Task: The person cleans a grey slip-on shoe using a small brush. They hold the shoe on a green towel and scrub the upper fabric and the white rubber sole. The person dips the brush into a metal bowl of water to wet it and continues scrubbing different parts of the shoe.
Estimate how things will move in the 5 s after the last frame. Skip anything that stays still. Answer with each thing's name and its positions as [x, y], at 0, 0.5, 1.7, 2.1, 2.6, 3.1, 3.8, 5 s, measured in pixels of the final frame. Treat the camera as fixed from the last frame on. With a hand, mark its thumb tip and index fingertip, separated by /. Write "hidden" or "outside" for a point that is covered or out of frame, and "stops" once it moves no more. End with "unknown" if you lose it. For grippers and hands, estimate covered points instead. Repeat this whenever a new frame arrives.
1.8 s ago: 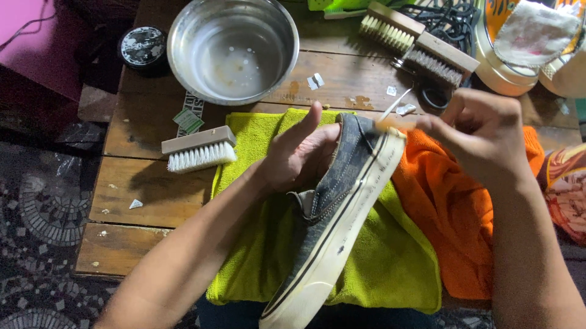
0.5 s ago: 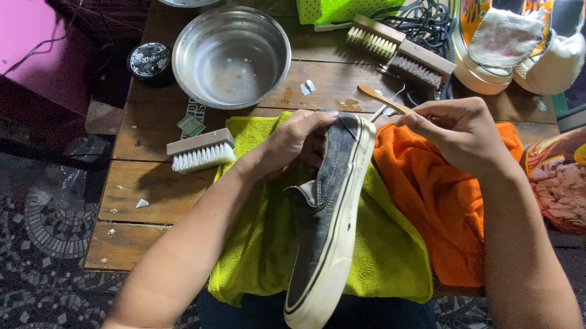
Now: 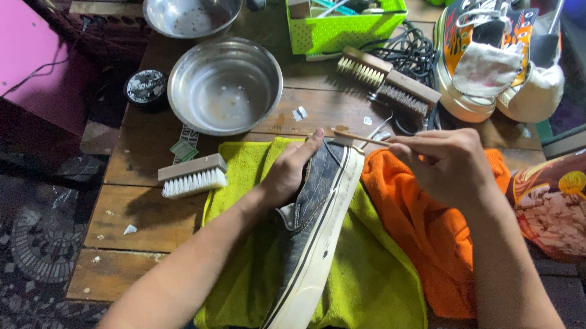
grey slip-on shoe: [316, 233] [315, 216] [315, 228] [317, 223] [314, 220] [303, 238] [353, 308] outside
wooden toothbrush: [371, 141] [355, 140] [360, 142] [362, 141] [393, 147] [385, 157] [377, 135] [437, 188]
left hand: [323, 133]/[306, 169] [322, 133]/[312, 165] [326, 138]/[309, 164] [324, 139]/[308, 166] [324, 140]/[315, 170] [305, 201]/[346, 192] [405, 210]/[393, 244] [221, 240]/[265, 299]
right hand: [393, 148]/[390, 144] [370, 151]/[372, 153] [375, 150]/[394, 168] [376, 150]/[395, 165] [413, 156]/[436, 172] [401, 142]/[410, 169] [390, 128]/[387, 153] [464, 176]/[468, 223]

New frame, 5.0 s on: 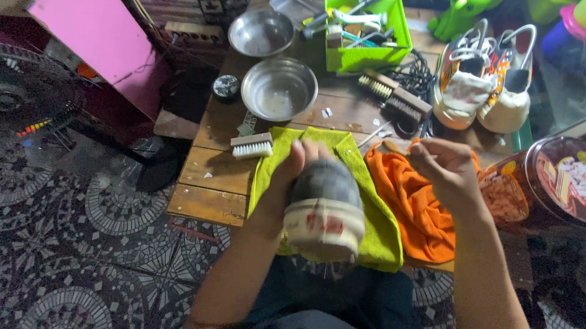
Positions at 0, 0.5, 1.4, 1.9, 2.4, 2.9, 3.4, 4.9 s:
grey slip-on shoe: [324, 208] [367, 168] [357, 157] [357, 143] [353, 144] [353, 142] [348, 143] [347, 153]
wooden toothbrush: [399, 150] [427, 170] [380, 212] [360, 203] [371, 203] [373, 200] [374, 192] [312, 102]
left hand: [292, 139]/[304, 172] [402, 138]/[354, 151] [357, 196]/[338, 186] [355, 184]/[342, 177] [359, 190]/[335, 186] [359, 188]/[334, 188] [336, 182]/[331, 183] [340, 192]/[352, 178]
right hand: [412, 143]/[415, 171] [439, 161]/[438, 169] [374, 215]/[397, 213] [360, 202]/[375, 204] [368, 204]/[390, 210] [371, 201]/[392, 205] [374, 194]/[393, 195] [330, 109]/[339, 111]

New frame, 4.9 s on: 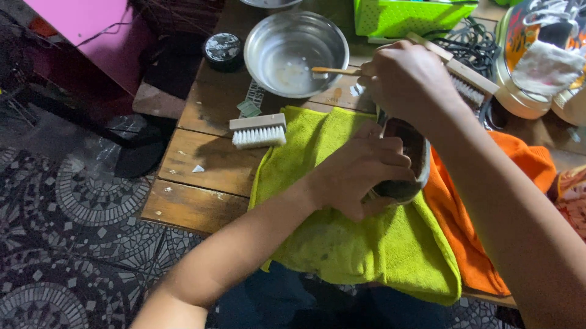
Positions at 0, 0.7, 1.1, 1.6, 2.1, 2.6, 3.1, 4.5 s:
grey slip-on shoe: [406, 146] [400, 142] [396, 133] [399, 118] [412, 124] [413, 124] [412, 124] [408, 123]
wooden toothbrush: [346, 71] [345, 80] [344, 110] [415, 132] [432, 205] [447, 193] [429, 204] [441, 202]
left hand: [391, 202]/[411, 182] [398, 195]/[409, 175] [403, 197]/[413, 178] [405, 201]/[410, 182] [411, 170]/[409, 176] [416, 174]/[421, 178] [412, 177]/[418, 180] [409, 179]/[412, 184]
right hand: [371, 82]/[383, 85] [373, 84]/[390, 90] [366, 110]/[372, 106] [429, 131]/[445, 144] [439, 206]/[449, 210] [457, 197]/[461, 196] [435, 208]/[445, 203] [453, 207]/[456, 206]

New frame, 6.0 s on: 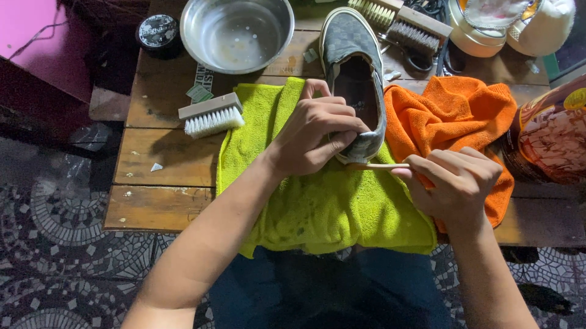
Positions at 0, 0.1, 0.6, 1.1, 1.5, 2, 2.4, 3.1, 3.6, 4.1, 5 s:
wooden toothbrush: [386, 165] [383, 171] [388, 170] [386, 168] [387, 168] [379, 167] [392, 168] [383, 168] [396, 166] [399, 166] [398, 158]
left hand: [357, 134]/[367, 138] [357, 141]/[367, 144] [360, 142]/[351, 150] [349, 162]/[356, 152] [338, 165]/[350, 152] [338, 163]/[345, 153] [335, 163]/[341, 153] [336, 165]/[341, 152] [335, 163]/[341, 152] [338, 164]/[341, 153] [337, 165]/[347, 154]
right hand: [392, 168]/[409, 166] [386, 171]/[400, 166] [387, 170]/[413, 176] [384, 164]/[406, 168] [383, 167]/[407, 165] [372, 166]/[399, 170] [388, 163]/[409, 169] [380, 166]/[401, 167] [394, 160]/[416, 168] [396, 161]/[419, 166] [403, 153]/[418, 159]

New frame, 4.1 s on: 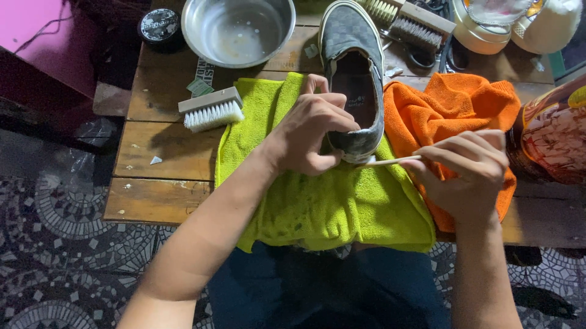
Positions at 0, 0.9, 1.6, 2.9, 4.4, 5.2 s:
wooden toothbrush: [397, 161] [397, 153] [402, 147] [399, 137] [393, 150] [383, 159]
left hand: [335, 158]/[339, 147] [335, 160]/[345, 148] [334, 160]/[352, 145] [338, 156]/[361, 134] [339, 157]/[352, 146] [332, 156]/[350, 144]
right hand: [395, 157]/[418, 161] [402, 147]/[417, 154] [405, 147]/[421, 153] [407, 137]/[417, 135] [399, 148]/[414, 147] [381, 158]/[400, 158]

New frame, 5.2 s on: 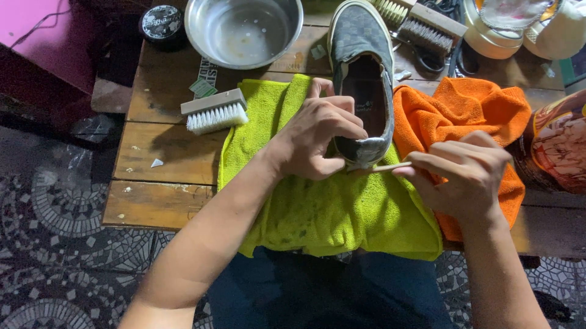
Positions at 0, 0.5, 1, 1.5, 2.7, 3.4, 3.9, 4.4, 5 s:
wooden toothbrush: [392, 166] [403, 164] [410, 160] [390, 166] [401, 165] [394, 166] [412, 162] [396, 166] [404, 161]
left hand: [339, 163]/[358, 150] [340, 164]/[354, 152] [337, 163]/[345, 154] [340, 160]/[352, 152] [339, 162]/[353, 152] [341, 163]/[351, 152] [340, 161]/[350, 152] [341, 162]/[349, 153] [343, 161]/[355, 153]
right hand: [390, 166]/[409, 166] [398, 160]/[422, 163] [405, 158]/[432, 163] [382, 163]/[411, 166] [396, 159]/[425, 168] [386, 163]/[414, 167] [406, 159]/[436, 163] [392, 162]/[421, 169] [403, 153]/[428, 162]

